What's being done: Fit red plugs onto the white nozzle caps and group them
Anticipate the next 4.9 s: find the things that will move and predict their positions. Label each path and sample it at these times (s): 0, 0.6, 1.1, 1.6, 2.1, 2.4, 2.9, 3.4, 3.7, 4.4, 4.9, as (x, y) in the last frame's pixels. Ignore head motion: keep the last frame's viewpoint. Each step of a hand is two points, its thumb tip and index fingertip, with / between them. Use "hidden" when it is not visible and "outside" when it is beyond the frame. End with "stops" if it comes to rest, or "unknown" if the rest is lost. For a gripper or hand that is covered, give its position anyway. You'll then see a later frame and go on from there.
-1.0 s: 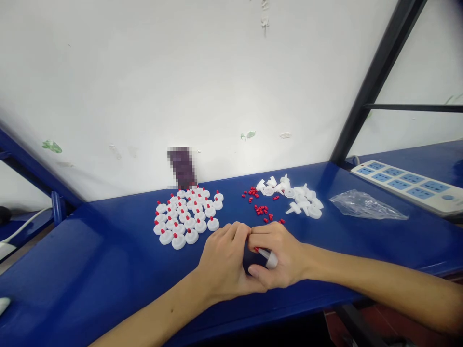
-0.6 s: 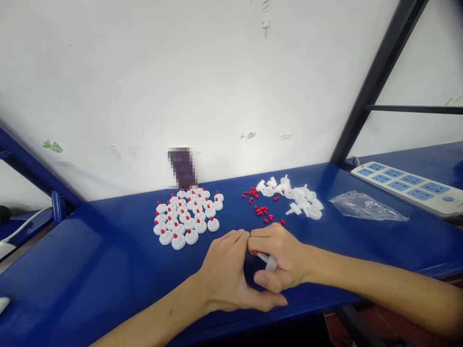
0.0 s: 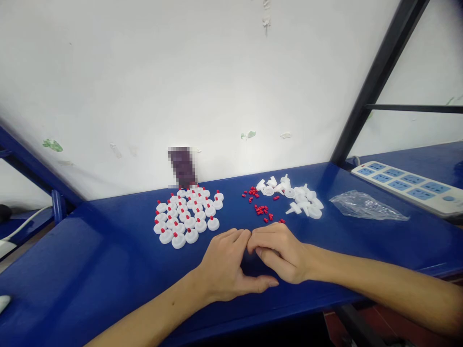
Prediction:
white nozzle cap: (270, 255) (272, 251) (259, 243) (247, 236) (262, 234) (262, 231) (265, 237) (262, 238) (261, 241) (261, 243) (266, 237)
small red plug: (256, 249) (257, 246) (279, 268) stops
small red plug: hidden hidden hidden hidden hidden (245, 230) (253, 237) (250, 235) (249, 234) (246, 231) (253, 234)
left hand: (280, 278)/(250, 258) (278, 280)/(254, 254) (277, 259)/(266, 253) (266, 246)/(259, 241) (237, 229)/(251, 233) (246, 232)/(248, 222) (254, 239)/(253, 235) (251, 236)/(251, 235) (249, 232)/(247, 226) (250, 233)/(238, 240) (277, 263)/(249, 250)
right hand: (262, 251)/(256, 262) (261, 263)/(262, 258) (233, 240)/(254, 248) (242, 224)/(257, 241) (252, 213)/(266, 233) (251, 213)/(264, 234) (247, 216)/(258, 236) (245, 218)/(253, 244) (246, 223)/(246, 246) (249, 223)/(241, 242) (256, 215)/(253, 243)

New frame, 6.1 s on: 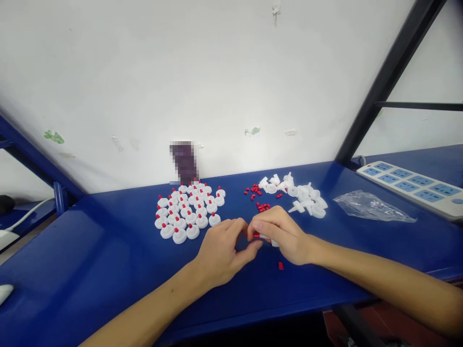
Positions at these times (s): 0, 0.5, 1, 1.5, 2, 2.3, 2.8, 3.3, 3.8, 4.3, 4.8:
white nozzle cap: (271, 241) (271, 242) (272, 244) (275, 245) hidden hidden hidden hidden hidden (240, 222) (229, 214)
small red plug: (257, 236) (257, 237) (257, 242) hidden hidden hidden hidden hidden hidden hidden (228, 209)
left hand: (256, 240)/(244, 244) (258, 238)/(246, 245) (267, 248)/(257, 252) (258, 233)/(255, 246) (256, 238)/(255, 257) (281, 270)/(265, 249) (276, 254)/(254, 254) (277, 261)/(247, 266) (248, 231)/(259, 241) (236, 218)/(229, 228) (264, 244)/(267, 235)
right hand: (252, 222)/(255, 246) (255, 226)/(259, 247) (260, 226)/(260, 249) (259, 226)/(246, 229) (261, 238)/(260, 245) (258, 237)/(245, 238) (247, 231)/(235, 233) (248, 237)/(236, 243) (253, 234)/(236, 230) (281, 169)/(281, 173) (275, 178)/(275, 180)

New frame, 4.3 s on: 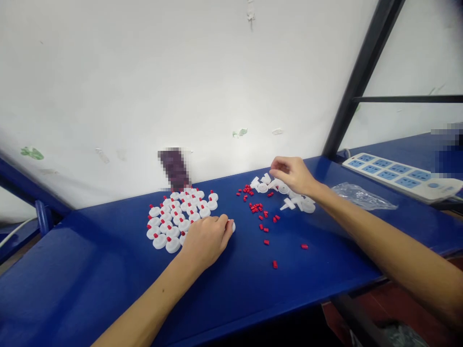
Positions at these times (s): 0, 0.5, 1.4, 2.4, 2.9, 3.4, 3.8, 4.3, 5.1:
white nozzle cap: (231, 227) (218, 219) stops
white nozzle cap: (265, 179) (265, 181) (249, 207) (258, 233) (254, 238) hidden hidden hidden (235, 230)
small red plug: hidden hidden (232, 216) (245, 232) (242, 232) hidden hidden hidden (231, 223)
left hand: (229, 222)/(222, 233) (256, 246)/(260, 237) (237, 222)/(235, 213) (248, 235)/(248, 234) (246, 233)/(237, 250) (260, 257)/(250, 242) (261, 245)/(251, 245) (258, 242)/(244, 250) (230, 226)/(225, 234)
right hand: (269, 170)/(270, 173) (265, 178)/(265, 181) (244, 199)/(246, 213) (246, 222)/(256, 228) (244, 225)/(258, 236) (237, 229)/(241, 233) (232, 228)/(230, 237) (233, 225)/(235, 237) (293, 209)/(290, 199)

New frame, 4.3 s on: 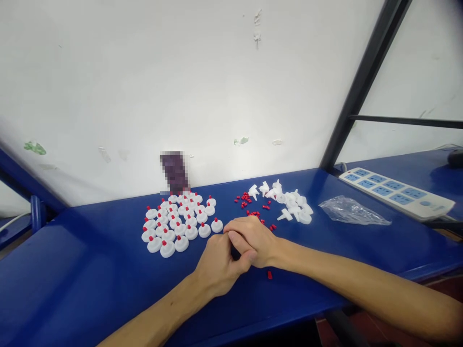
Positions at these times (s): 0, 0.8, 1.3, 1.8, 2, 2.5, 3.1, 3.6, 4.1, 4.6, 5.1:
white nozzle cap: hidden (232, 236) (220, 232) stops
white nozzle cap: (285, 214) (287, 214) (272, 213) (244, 203) (242, 204) (237, 222) (241, 234) (247, 242) (246, 246) (245, 252) (248, 253)
small red plug: (269, 275) (269, 275) (270, 277) (258, 266) (243, 250) (226, 227) (231, 227) (233, 231) (235, 235) (237, 241) (237, 244)
left hand: (254, 250)/(240, 258) (228, 232)/(221, 241) (264, 276)/(267, 266) (264, 274)/(259, 270) (250, 254)/(247, 253) (234, 230)/(230, 230) (232, 228)/(239, 224) (238, 230)/(240, 232) (244, 256)/(237, 250) (254, 258)/(236, 260) (263, 272)/(241, 263)
right hand: (230, 232)/(232, 244) (290, 219)/(287, 209) (276, 218)/(276, 212) (249, 206)/(247, 201) (245, 211)/(244, 203) (246, 229)/(235, 216) (241, 247)/(223, 218) (249, 248)/(220, 222) (245, 252)/(218, 231) (242, 257)/(216, 235) (238, 254)/(215, 235)

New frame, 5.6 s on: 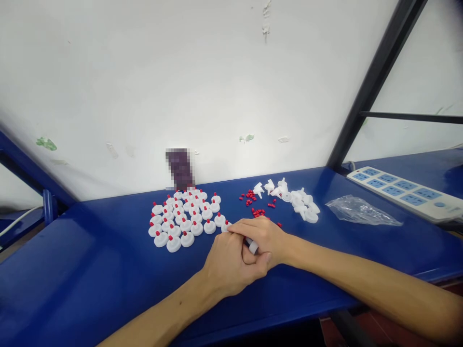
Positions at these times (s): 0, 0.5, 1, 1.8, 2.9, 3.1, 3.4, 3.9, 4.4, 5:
white nozzle cap: (252, 247) (253, 254) (261, 252) (274, 248) (233, 217) (233, 216) (233, 216) (227, 214) stops
white nozzle cap: hidden hidden hidden hidden (269, 190) (269, 190) (269, 190) (268, 190) (261, 193) (257, 199)
small red plug: hidden hidden hidden (283, 245) (233, 211) (233, 210) (233, 211) (227, 208) stops
left hand: (267, 256)/(251, 256) (262, 262)/(244, 268) (248, 239)/(245, 241) (269, 288)/(284, 268) (244, 242)/(237, 223) (234, 231)/(230, 217) (255, 254)/(262, 235) (251, 248)/(254, 224) (264, 272)/(274, 241) (247, 248)/(262, 250)
right hand: (246, 251)/(228, 237) (244, 261)/(234, 250) (234, 242)/(222, 225) (281, 191)/(284, 187) (277, 186)/(278, 189) (277, 186)/(278, 189) (273, 187)/(275, 192) (267, 186)/(268, 186) (263, 190)/(265, 192) (257, 194)/(261, 199)

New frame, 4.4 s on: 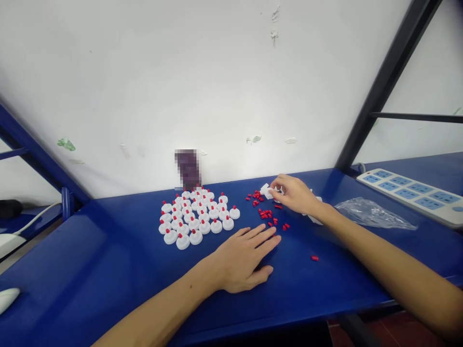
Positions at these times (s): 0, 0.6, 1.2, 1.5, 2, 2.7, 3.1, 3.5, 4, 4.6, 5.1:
white nozzle cap: (268, 193) (265, 199) (261, 204) (259, 206) (260, 204) (278, 199) (281, 218) (275, 233) (270, 238) hidden hidden
small red plug: hidden hidden (263, 240) (274, 244) (289, 266) (286, 270) (256, 225) (259, 230) (256, 230) hidden hidden
left hand: (273, 271)/(283, 240) (256, 247)/(271, 249) (260, 245)/(262, 236) (268, 253)/(276, 240) (277, 270)/(295, 259) (286, 272)/(291, 272) (259, 228)/(260, 227) (260, 232)/(263, 232) (258, 232)/(255, 247) (278, 261)/(258, 248) (279, 260)/(263, 246)
right hand: (271, 190)/(273, 192) (265, 194)/(269, 199) (262, 201)/(265, 205) (261, 204)/(261, 206) (264, 203)/(251, 202) (267, 198)/(278, 201) (269, 226)/(282, 220) (269, 246)/(278, 236) (257, 220)/(271, 237) (250, 229)/(243, 234) (250, 228)/(237, 234)

